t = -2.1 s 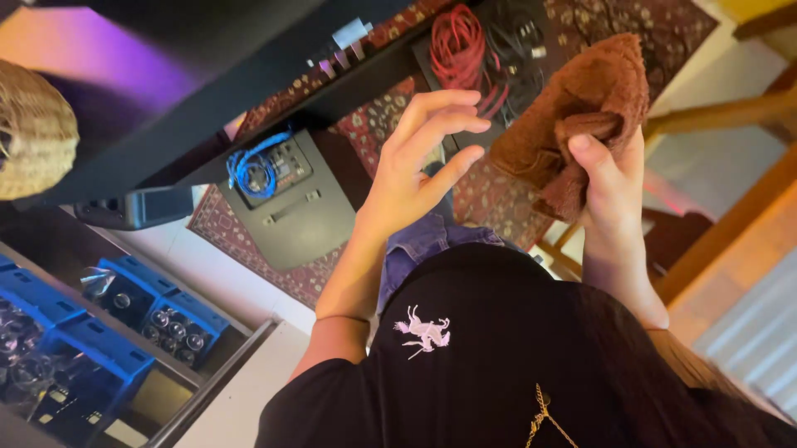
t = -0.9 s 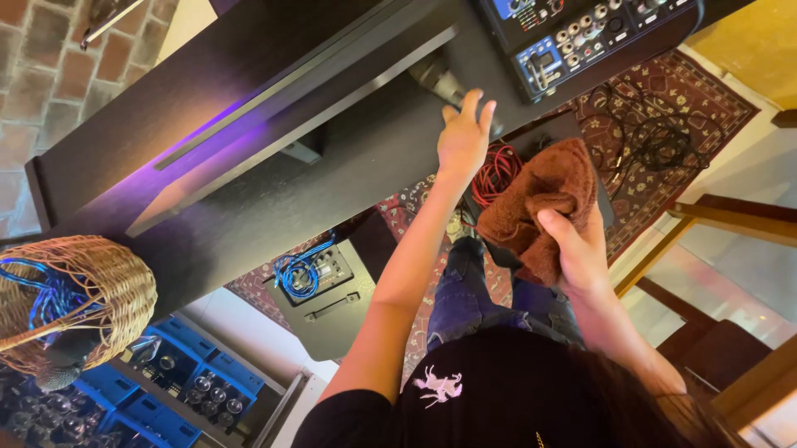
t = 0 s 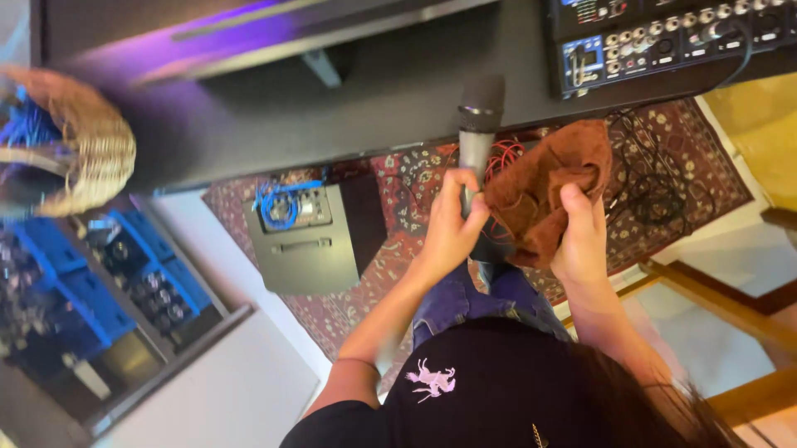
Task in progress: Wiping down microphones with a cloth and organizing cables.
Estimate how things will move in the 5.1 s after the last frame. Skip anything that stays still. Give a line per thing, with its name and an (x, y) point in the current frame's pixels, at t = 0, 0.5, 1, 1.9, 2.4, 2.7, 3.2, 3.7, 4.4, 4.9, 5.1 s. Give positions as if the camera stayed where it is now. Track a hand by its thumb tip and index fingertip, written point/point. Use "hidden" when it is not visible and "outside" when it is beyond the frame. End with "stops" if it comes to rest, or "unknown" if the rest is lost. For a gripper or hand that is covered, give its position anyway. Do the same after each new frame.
brown cloth: (550, 189) (519, 251) (432, 360) outside outside outside (199, 426) (129, 433) (103, 446) outside outside
gray microphone with black mesh head: (476, 139) (432, 293) (360, 425) outside outside outside outside outside outside outside outside
left hand: (479, 198)/(471, 187) (461, 325)/(447, 292) (382, 425)/(378, 389) outside outside outside outside outside outside outside outside
right hand: (568, 188)/(566, 154) (551, 247)/(509, 213) (458, 379)/(422, 334) outside outside outside (206, 446)/(164, 412) outside/(107, 415) outside/(79, 423) outside outside

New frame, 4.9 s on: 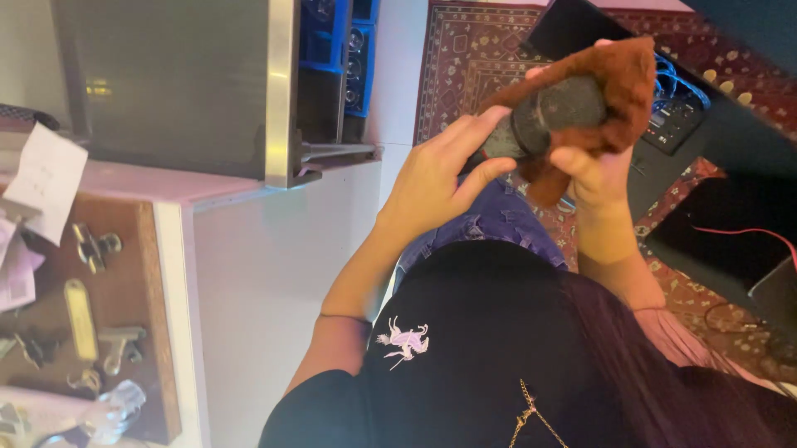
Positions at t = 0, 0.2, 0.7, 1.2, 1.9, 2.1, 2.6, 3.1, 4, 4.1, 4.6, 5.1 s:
brown cloth: (604, 100) (630, 40) outside outside outside outside outside outside outside outside outside (739, 95)
gray microphone with black mesh head: (538, 122) (568, 60) outside outside outside outside outside outside outside stops
left hand: (512, 166)/(504, 108) (534, 119)/(529, 55) outside outside outside outside outside outside outside outside outside outside
right hand: (557, 160)/(597, 57) (592, 67)/(608, 17) outside outside outside outside outside outside outside outside outside (741, 53)/(751, 116)

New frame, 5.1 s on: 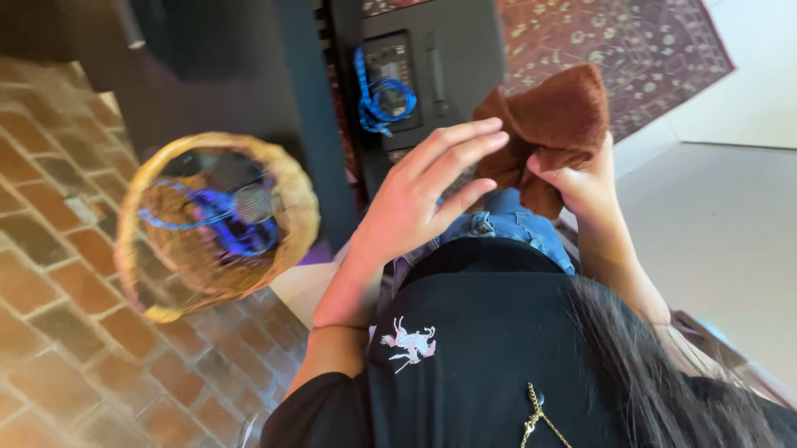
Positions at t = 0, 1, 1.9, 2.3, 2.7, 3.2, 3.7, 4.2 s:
brown cloth: (550, 129) outside outside outside outside outside outside outside
left hand: (489, 188)/(499, 135) outside outside outside outside outside outside outside
right hand: (531, 162)/(548, 98) outside outside outside outside outside outside outside

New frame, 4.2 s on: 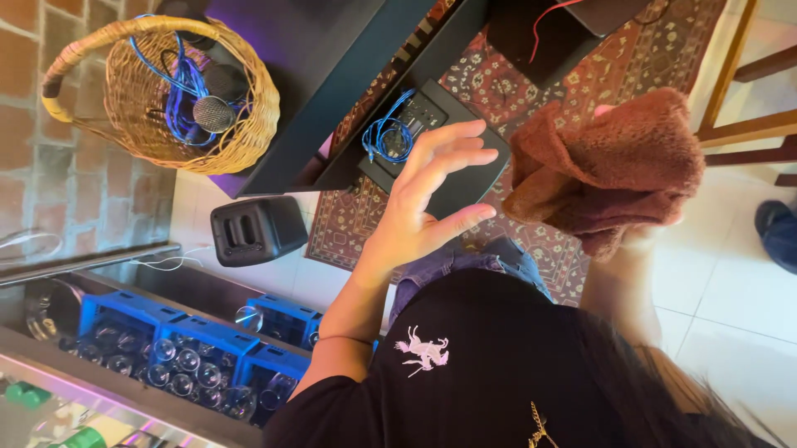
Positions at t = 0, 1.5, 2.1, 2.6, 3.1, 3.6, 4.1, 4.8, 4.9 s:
brown cloth: (608, 167) (420, 176) (350, 169) (356, 171) (370, 173) (389, 169) (447, 98) (444, 139) (446, 125)
left hand: (496, 215)/(488, 162) (336, 251)/(316, 208) (276, 241)/(256, 199) (273, 230)/(251, 191) (257, 212)/(233, 180) (292, 215)/(279, 173) (388, 201)/(374, 130) (425, 160)/(419, 110) (419, 145)/(409, 112)
right hand: (677, 169)/(647, 116) (466, 200)/(434, 98) (394, 211)/(363, 90) (398, 216)/(371, 95) (404, 213)/(391, 107) (403, 212)/(420, 110) (496, 147)/(500, 43) (483, 145)/(484, 85) (483, 136)/(483, 94)

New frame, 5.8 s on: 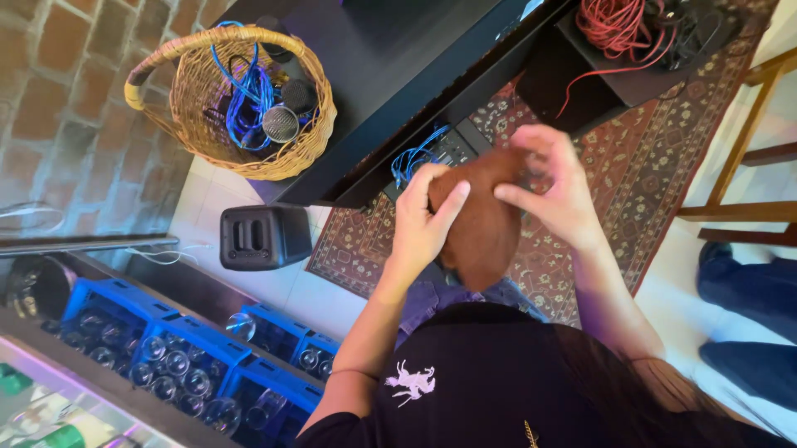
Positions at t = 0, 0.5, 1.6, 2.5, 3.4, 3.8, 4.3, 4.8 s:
brown cloth: (481, 217) (466, 190) (709, 226) outside outside outside outside outside
left hand: (470, 192)/(458, 178) (459, 203)/(468, 183) (671, 250)/(678, 229) outside outside outside (677, 58)/(663, 64) (671, 20)/(649, 6)
right hand: (500, 191)/(523, 133) (468, 218)/(476, 169) (737, 248)/(723, 201) outside outside outside outside outside

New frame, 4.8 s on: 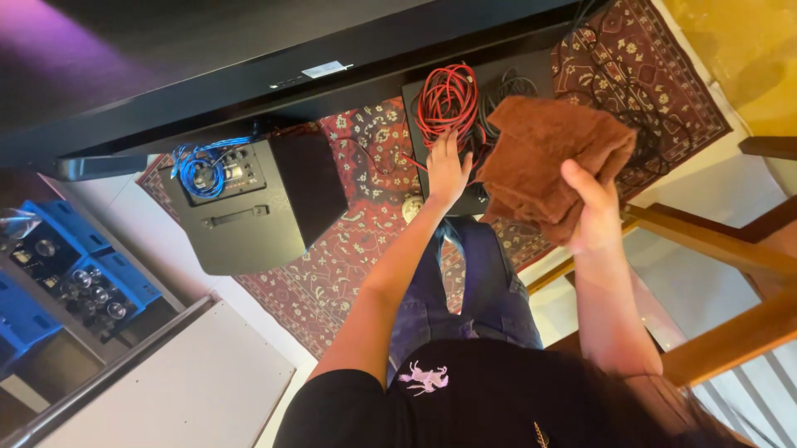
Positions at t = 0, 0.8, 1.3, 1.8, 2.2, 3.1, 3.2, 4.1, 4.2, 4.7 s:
brown cloth: (554, 164) (564, 154) (576, 163) (620, 167) (650, 177) (677, 172) (681, 169) (530, 232) (533, 250) (679, 322)
coiled red cable: (448, 105) (452, 106) (431, 117) (432, 135) (456, 109) (496, 99) (498, 103) (446, 118) (441, 121) (419, 129)
black cable: (508, 92) (508, 92) (508, 92) (508, 92) (500, 124) (482, 113) (481, 113) (503, 123) (501, 148) (681, 279)
left hand: (469, 154)/(452, 128) (470, 143)/(456, 126) (457, 146)/(438, 129) (450, 165)/(436, 140) (482, 159)/(460, 121) (492, 97)/(483, 88) (491, 99)/(483, 92) (455, 126)/(444, 129) (446, 122)/(438, 124) (409, 119)/(412, 126)
right hand: (570, 167)/(574, 127) (583, 151)/(575, 122) (595, 159)/(589, 125) (644, 164)/(635, 131) (681, 183)/(674, 136) (713, 177)/(704, 124) (708, 183)/(707, 126) (522, 219)/(538, 198) (522, 235)/(534, 220) outside/(734, 305)

